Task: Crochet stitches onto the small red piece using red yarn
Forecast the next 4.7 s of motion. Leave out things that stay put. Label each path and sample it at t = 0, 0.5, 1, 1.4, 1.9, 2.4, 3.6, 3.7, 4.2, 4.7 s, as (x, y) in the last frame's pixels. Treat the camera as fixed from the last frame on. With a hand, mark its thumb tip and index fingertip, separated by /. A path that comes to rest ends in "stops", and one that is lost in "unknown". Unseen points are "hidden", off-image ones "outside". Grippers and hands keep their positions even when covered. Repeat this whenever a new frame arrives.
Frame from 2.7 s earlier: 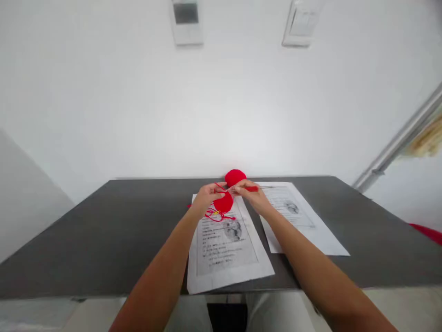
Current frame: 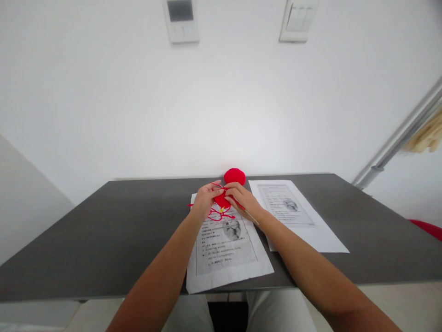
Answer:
small red crochet piece: (222, 200) (218, 200) (217, 200) (217, 201) (219, 203) (218, 206) (221, 205) (221, 205) (214, 204) (208, 202)
red-handled crochet hook: (239, 205) (239, 203) (243, 196) (242, 198) (247, 188) (242, 196) (243, 198) (243, 197) (243, 198) (247, 192)
left hand: (225, 190)/(222, 181) (220, 192)/(218, 179) (218, 194)/(221, 186) (217, 195)/(220, 186) (221, 197)/(222, 188) (222, 201)/(225, 195) (223, 199)/(228, 189) (223, 199)/(228, 189) (224, 198)/(227, 185) (217, 196)/(224, 186)
right hand: (226, 198)/(223, 196) (227, 199)/(223, 199) (228, 195)/(226, 198) (228, 198)/(225, 200) (231, 188)/(231, 190) (226, 197)/(223, 198) (226, 196)/(223, 197) (226, 196)/(223, 196) (226, 196)/(222, 195) (228, 189)/(225, 191)

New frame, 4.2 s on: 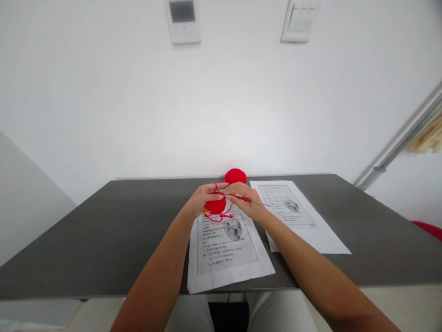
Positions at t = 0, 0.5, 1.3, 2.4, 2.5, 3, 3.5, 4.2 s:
small red crochet piece: (215, 204) (209, 202) (205, 203) (210, 205) (211, 204) (212, 204) (217, 202) (224, 203)
red-handled crochet hook: (244, 198) (248, 192) (245, 196) (248, 190) (248, 190) (243, 201) (245, 196) (249, 189)
left hand: (225, 198)/(228, 185) (218, 196)/(225, 186) (213, 199)/(222, 193) (219, 202)/(222, 196) (219, 202)/(222, 195) (221, 200)/(222, 195) (225, 200)/(227, 193) (225, 196)/(225, 191)
right hand: (227, 196)/(223, 195) (229, 190)/(226, 191) (228, 199)/(226, 198) (231, 193)/(229, 195) (231, 191)/(228, 193) (226, 199)/(221, 198) (228, 195)/(224, 195) (232, 188)/(230, 190)

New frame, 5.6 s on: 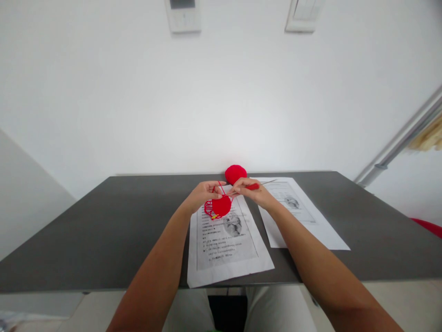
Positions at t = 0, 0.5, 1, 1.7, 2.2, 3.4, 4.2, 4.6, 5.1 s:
small red crochet piece: (221, 206) (221, 203) (222, 198) (223, 194) (223, 198) (220, 201) (223, 202) (226, 195) (222, 201)
red-handled crochet hook: (252, 186) (249, 189) (242, 196) (242, 202) (237, 201) (246, 187) (242, 194) (238, 201) (244, 196)
left hand: (223, 198)/(227, 185) (222, 195)/(225, 183) (224, 191)/(222, 178) (226, 187)/(224, 180) (223, 190)/(222, 177) (222, 194)/(222, 185) (224, 197)/(226, 185) (227, 187)/(224, 177) (224, 194)/(229, 185)
right hand: (234, 190)/(233, 192) (231, 189)/(230, 193) (228, 193)/(226, 194) (229, 195)/(224, 193) (226, 195)/(223, 195) (229, 188)/(229, 189) (226, 193)/(223, 195) (227, 192)/(223, 192) (227, 192)/(226, 190)

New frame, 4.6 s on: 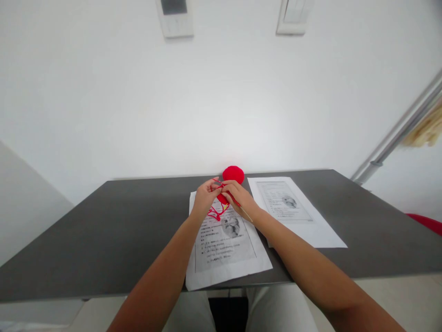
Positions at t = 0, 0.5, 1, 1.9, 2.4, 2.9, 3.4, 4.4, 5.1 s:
small red crochet piece: (224, 196) (219, 202) (215, 202) (204, 201) (202, 201) (200, 202) (200, 202) (210, 201) (213, 198)
red-handled crochet hook: (235, 202) (241, 196) (241, 194) (244, 188) (243, 194) stops
left hand: (224, 188)/(221, 179) (221, 195)/(226, 187) (222, 195)/(226, 185) (214, 196)/(221, 183) (212, 197)/(218, 186) (210, 199)/(217, 190) (209, 199)/(216, 191) (218, 197)/(218, 194) (221, 195)/(223, 187)

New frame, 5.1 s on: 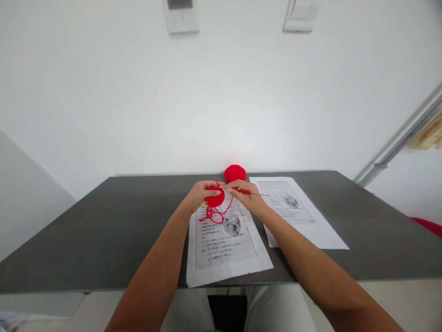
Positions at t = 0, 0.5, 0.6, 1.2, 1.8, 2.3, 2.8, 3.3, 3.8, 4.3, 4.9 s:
small red crochet piece: (215, 196) (217, 198) (218, 199) (217, 202) (218, 201) (221, 199) (223, 197) (224, 197) (217, 196) (220, 199) (223, 206)
red-handled crochet hook: (244, 191) (247, 188) (248, 187) (249, 188) (246, 191) (241, 197) (242, 202) (237, 201) (237, 198) (244, 187) (241, 194)
left hand: (223, 194)/(225, 186) (221, 192)/(223, 188) (220, 193)/(223, 189) (222, 195)/(222, 192) (221, 194)/(222, 192) (223, 192)/(225, 185) (225, 190)/(226, 185) (224, 190)/(224, 185) (218, 190)/(221, 187) (219, 194)/(221, 193) (222, 201)/(223, 198)

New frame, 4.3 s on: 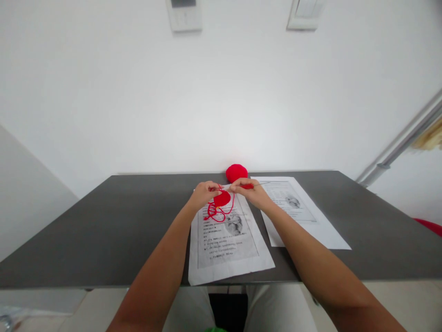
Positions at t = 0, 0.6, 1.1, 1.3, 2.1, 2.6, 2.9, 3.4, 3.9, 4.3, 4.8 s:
small red crochet piece: (222, 198) (225, 206) (223, 200) (221, 198) (222, 198) (217, 202) (216, 200) (210, 196) (206, 197) (205, 196) (210, 199)
red-handled crochet hook: (247, 186) (244, 193) (245, 191) (246, 189) (234, 203) (244, 196) (244, 195) (248, 190) (249, 190) (249, 191) (251, 185)
left hand: (221, 193)/(223, 192) (225, 200)/(225, 198) (227, 196)/(228, 191) (228, 194)/(228, 182) (230, 189)/(230, 180) (224, 197)/(231, 189) (226, 193)/(231, 186) (219, 191)/(225, 179) (215, 190)/(223, 182) (214, 192)/(222, 183) (218, 196)/(223, 189)
right hand: (231, 188)/(231, 190) (227, 194)/(225, 196) (229, 191)/(226, 192) (229, 189)/(226, 190) (225, 195)/(221, 194) (227, 193)/(225, 193) (227, 193)/(224, 193) (229, 186)/(226, 187) (229, 190)/(226, 190) (229, 190)/(226, 191) (233, 186)/(231, 189)

